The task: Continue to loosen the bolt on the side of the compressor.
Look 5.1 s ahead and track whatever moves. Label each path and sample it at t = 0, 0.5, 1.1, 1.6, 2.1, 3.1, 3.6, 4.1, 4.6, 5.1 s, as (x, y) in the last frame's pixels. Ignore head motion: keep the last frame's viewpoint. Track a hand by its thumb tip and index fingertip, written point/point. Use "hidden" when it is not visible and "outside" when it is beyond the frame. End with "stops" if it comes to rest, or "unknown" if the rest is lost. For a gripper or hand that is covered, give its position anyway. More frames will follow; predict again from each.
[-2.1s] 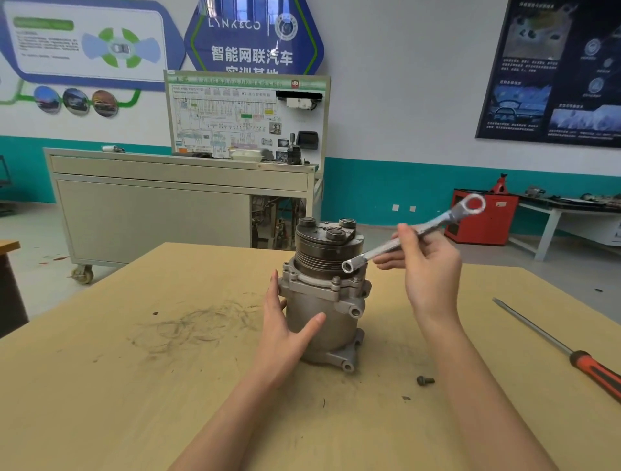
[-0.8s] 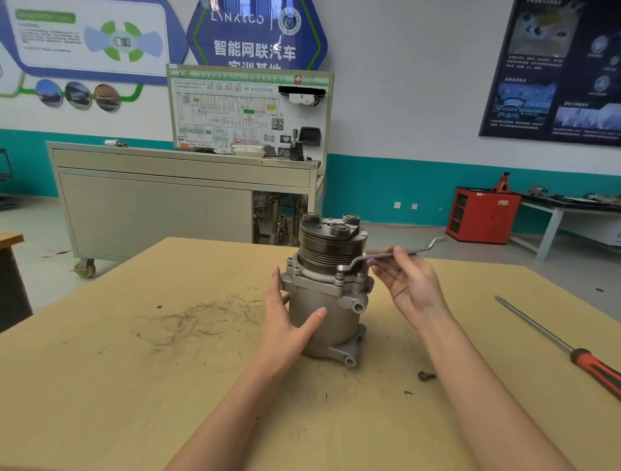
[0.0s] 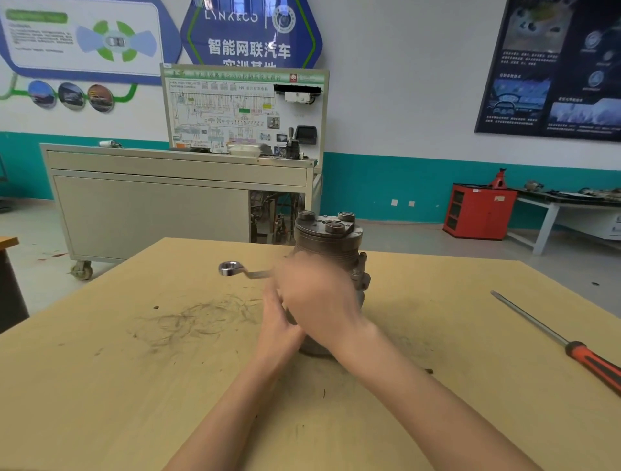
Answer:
silver offset ring wrench: (274, 273) (378, 264) (305, 239) (361, 296) (385, 250) (381, 218) (390, 255) (392, 259) (396, 245) (389, 236)
left hand: (320, 302)/(297, 278) (324, 306)/(272, 260) stops
right hand: (292, 270)/(291, 272) (384, 260)/(374, 260) (304, 247)/(316, 251) (337, 274)/(334, 275) (386, 238)/(371, 246) (370, 208)/(360, 227) (396, 241)/(378, 251) (392, 248)/(376, 255) (389, 234)/(379, 245) (385, 225)/(377, 236)

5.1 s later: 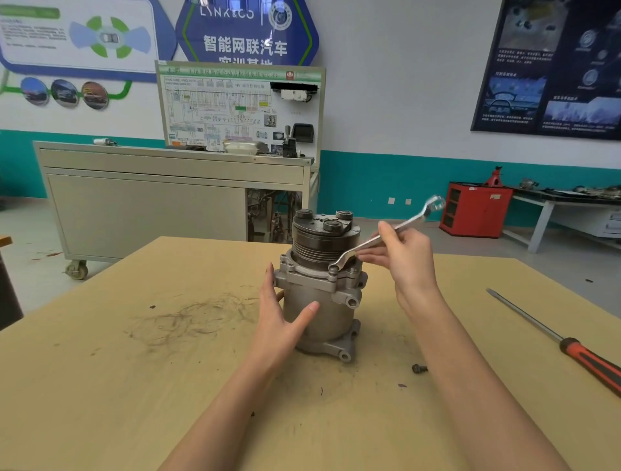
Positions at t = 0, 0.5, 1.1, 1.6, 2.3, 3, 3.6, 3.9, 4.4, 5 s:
silver offset ring wrench: (386, 234) (390, 272) (294, 221) (261, 269) (384, 243) (396, 257) (384, 234) (348, 216) (380, 278) (401, 269)
left hand: (319, 303)/(271, 258) (320, 302)/(271, 259) (322, 300)/(272, 259) (303, 307)/(306, 298) (351, 280)/(288, 233) (339, 271)/(314, 264) (338, 277)/(322, 272) (339, 275)/(322, 269) (340, 281)/(299, 246) (312, 300)/(274, 257)
right hand: (381, 223)/(374, 235) (391, 264)/(381, 265) (288, 226)/(296, 228) (270, 267)/(271, 282) (375, 236)/(369, 237) (365, 254)/(357, 252) (346, 249)/(339, 245) (326, 237)/(325, 238) (344, 270)/(336, 263) (367, 258)/(360, 261)

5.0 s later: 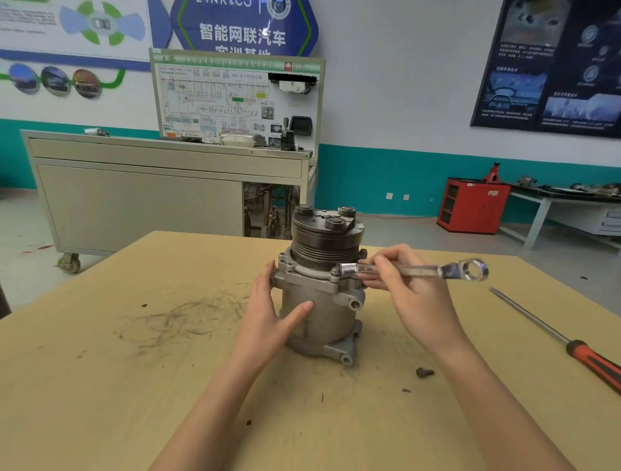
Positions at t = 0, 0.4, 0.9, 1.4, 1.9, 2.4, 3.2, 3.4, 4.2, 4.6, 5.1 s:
silver offset ring wrench: (409, 271) (367, 262) (351, 300) (414, 259) (397, 272) (332, 305) (398, 227) (319, 269) (391, 248) (435, 213) (306, 277)
small silver hex housing bolt: (336, 273) (344, 274) stops
left hand: (313, 301)/(273, 255) (321, 305)/(277, 265) (318, 309)/(276, 269) (321, 307)/(276, 267) (322, 307)/(276, 268) (319, 308)/(277, 268) (321, 307)/(277, 268) (319, 307)/(275, 270) (320, 307)/(275, 270) (321, 306)/(275, 268) (317, 308)/(277, 285)
right hand: (373, 258)/(366, 262) (353, 274)/(350, 267) (340, 276)/(341, 279) (400, 255)/(387, 254) (367, 262)/(363, 258) (329, 285)/(332, 281) (362, 233)/(372, 240) (322, 263)/(334, 266) (388, 241)/(387, 240) (413, 203)/(403, 220) (308, 265)/(320, 269)

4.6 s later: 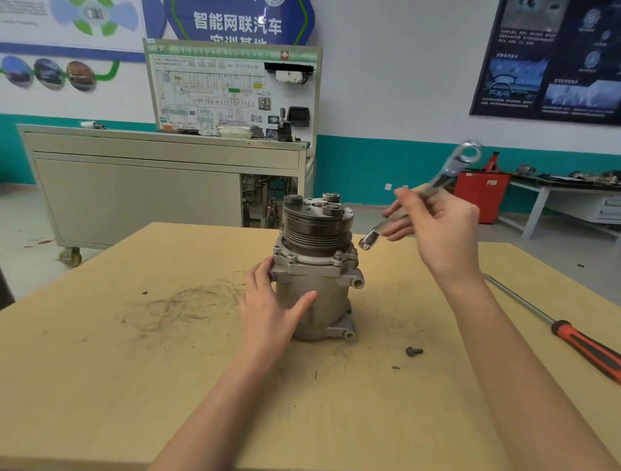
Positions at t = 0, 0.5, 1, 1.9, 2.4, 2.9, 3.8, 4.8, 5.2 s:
silver offset ring wrench: (419, 197) (297, 259) (290, 264) (396, 221) (299, 251) (408, 242) (300, 238) (418, 208) (297, 256)
left hand: (314, 289)/(270, 254) (310, 292)/(272, 270) (304, 292)/(273, 262) (314, 290)/(270, 254) (313, 291)/(269, 256) (313, 290)/(267, 253) (312, 291)/(268, 253) (312, 291)/(268, 253) (311, 291)/(269, 259)
right hand: (398, 188)/(389, 204) (298, 248)/(310, 253) (282, 262)/(304, 261) (398, 211)/(391, 209) (299, 249)/(313, 250) (385, 231)/(377, 232) (302, 240)/(320, 242) (406, 199)/(394, 213) (302, 247)/(315, 253)

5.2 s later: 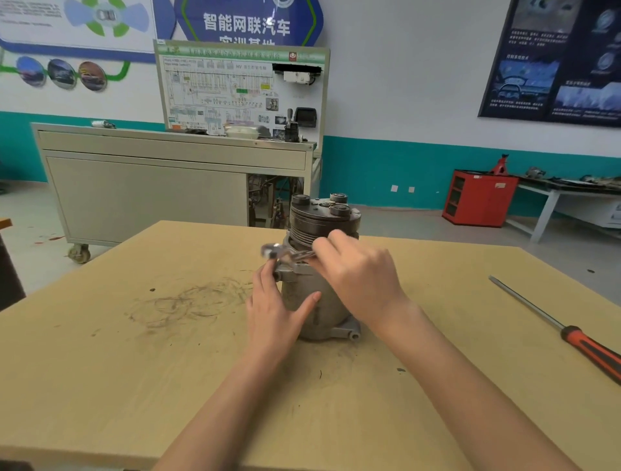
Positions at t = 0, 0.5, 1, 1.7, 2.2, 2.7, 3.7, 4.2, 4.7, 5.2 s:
silver offset ring wrench: (304, 255) (419, 253) (416, 216) (320, 263) (386, 231) (337, 229) (425, 206) (305, 257) (406, 242) (420, 213)
right hand: (308, 247)/(322, 252) (394, 238)/(381, 242) (423, 201)/(397, 206) (319, 249)/(323, 254) (393, 219)/(383, 218) (331, 237)/(332, 235) (409, 201)/(396, 205) (314, 257)/(322, 256) (392, 237)/(384, 238) (390, 209)/(380, 222)

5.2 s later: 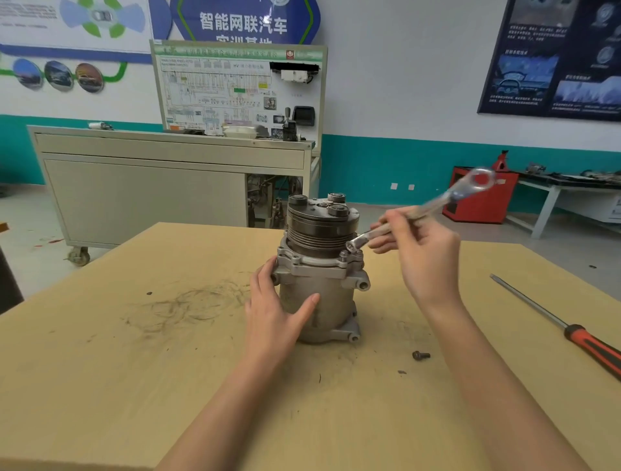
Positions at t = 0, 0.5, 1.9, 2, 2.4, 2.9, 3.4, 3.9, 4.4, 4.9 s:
silver offset ring wrench: (419, 213) (308, 268) (361, 268) (416, 252) (399, 221) (304, 239) (408, 237) (398, 232) (356, 238) (404, 188)
right hand: (389, 209)/(378, 222) (321, 256)/(324, 257) (339, 250)/(338, 249) (383, 237)/(377, 234) (400, 210)/(386, 210) (304, 242)/(315, 242) (400, 228)/(384, 236) (375, 223)/(374, 239) (335, 250)/(340, 253) (378, 188)/(379, 201)

